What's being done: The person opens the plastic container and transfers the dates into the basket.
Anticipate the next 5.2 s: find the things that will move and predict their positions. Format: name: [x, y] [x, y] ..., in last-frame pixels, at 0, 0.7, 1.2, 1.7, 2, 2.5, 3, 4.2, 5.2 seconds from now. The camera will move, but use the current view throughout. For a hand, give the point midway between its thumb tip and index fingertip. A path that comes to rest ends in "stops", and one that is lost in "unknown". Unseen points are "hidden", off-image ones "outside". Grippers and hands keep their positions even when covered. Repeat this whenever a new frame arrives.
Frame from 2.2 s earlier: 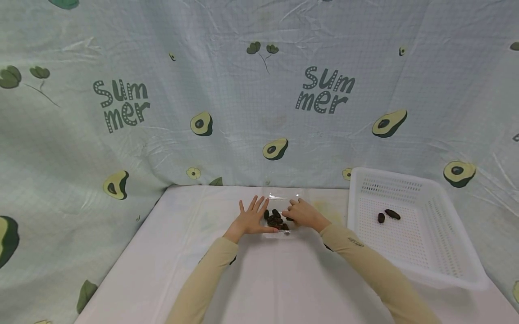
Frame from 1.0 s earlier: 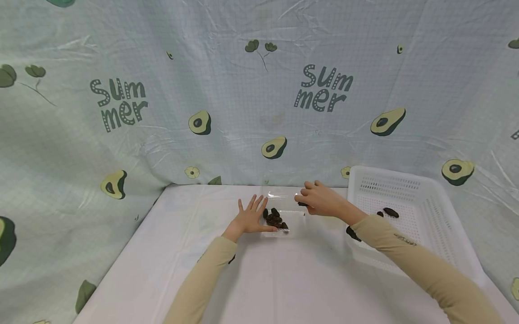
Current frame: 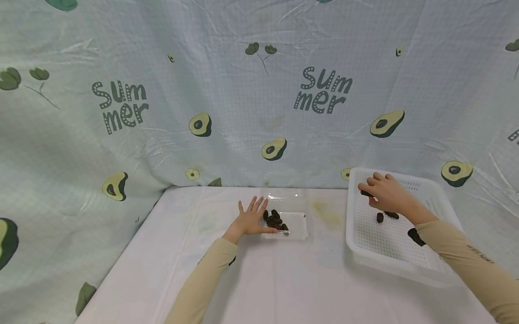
dark brown date: [366, 193] [392, 188] [390, 195] [386, 203] [379, 209] stops
right hand: [362, 194] [389, 189] [386, 197] [382, 204] [382, 202] [374, 198] [358, 192] [286, 186] [272, 212]

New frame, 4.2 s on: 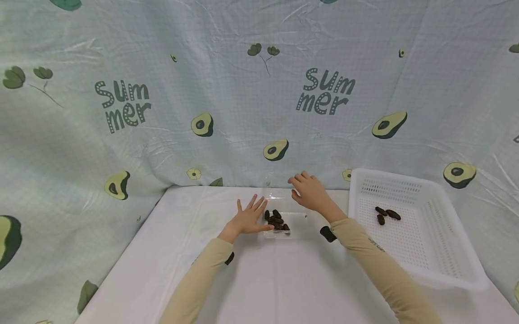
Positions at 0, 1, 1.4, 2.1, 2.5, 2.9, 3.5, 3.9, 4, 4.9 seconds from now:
dark brown date: [277, 214] [277, 214] [278, 216] [280, 218] [283, 218] [288, 215] [286, 207] [295, 198] [299, 197] [354, 194]
right hand: [287, 187] [274, 213] [272, 215] [278, 217] [281, 217] [282, 217] [284, 208] [290, 198] [294, 197] [351, 195]

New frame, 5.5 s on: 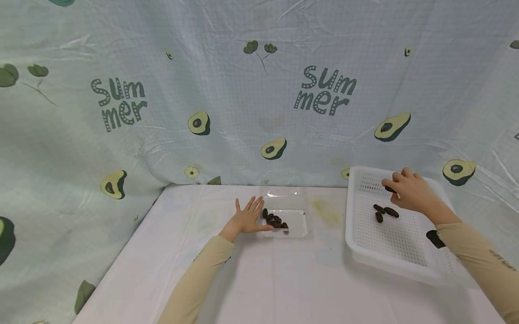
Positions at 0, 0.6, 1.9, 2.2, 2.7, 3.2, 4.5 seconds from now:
dark brown date: [390, 189] [408, 192] [399, 223] stops
right hand: [387, 190] [403, 193] [396, 207] [395, 206] [390, 202] [364, 193] [289, 187]

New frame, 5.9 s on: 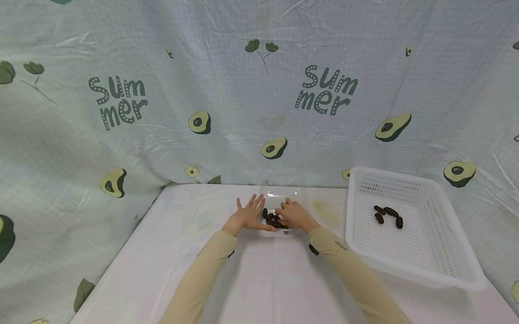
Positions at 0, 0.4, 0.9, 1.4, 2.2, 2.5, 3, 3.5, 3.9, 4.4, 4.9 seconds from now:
dark brown date: [277, 218] [275, 217] [277, 218] [280, 215] [285, 207] [293, 200] [323, 195] [361, 189] [388, 181] [405, 184] [401, 197]
right hand: [275, 218] [271, 218] [272, 218] [275, 217] [280, 207] [288, 201] [318, 197] [355, 191] [381, 182] [400, 186] [396, 198]

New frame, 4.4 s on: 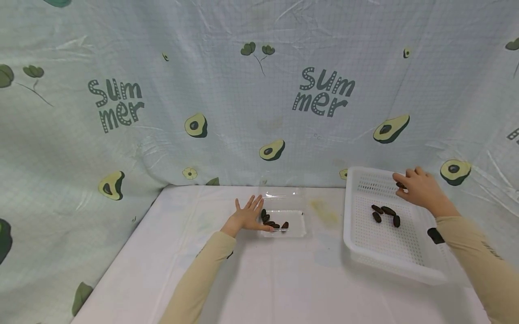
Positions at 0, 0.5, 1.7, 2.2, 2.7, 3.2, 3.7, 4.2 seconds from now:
dark brown date: [401, 185] [397, 198] [389, 217] stops
right hand: [396, 187] [392, 199] [391, 204] [384, 200] [367, 192] [336, 184] [294, 193] [277, 210]

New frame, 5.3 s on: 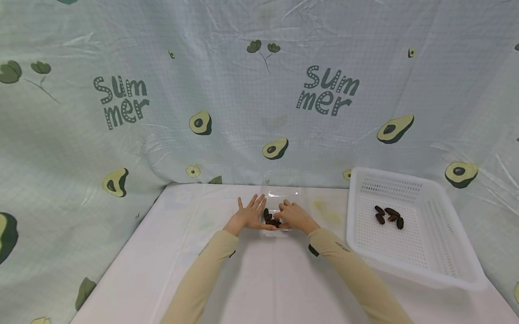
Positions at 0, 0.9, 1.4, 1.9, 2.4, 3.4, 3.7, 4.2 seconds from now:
dark brown date: [277, 222] [280, 218] [287, 207] [309, 202] [352, 195] [396, 190] [395, 199] [390, 213]
right hand: [275, 225] [278, 218] [286, 206] [309, 202] [352, 195] [396, 191] [395, 200] [391, 208]

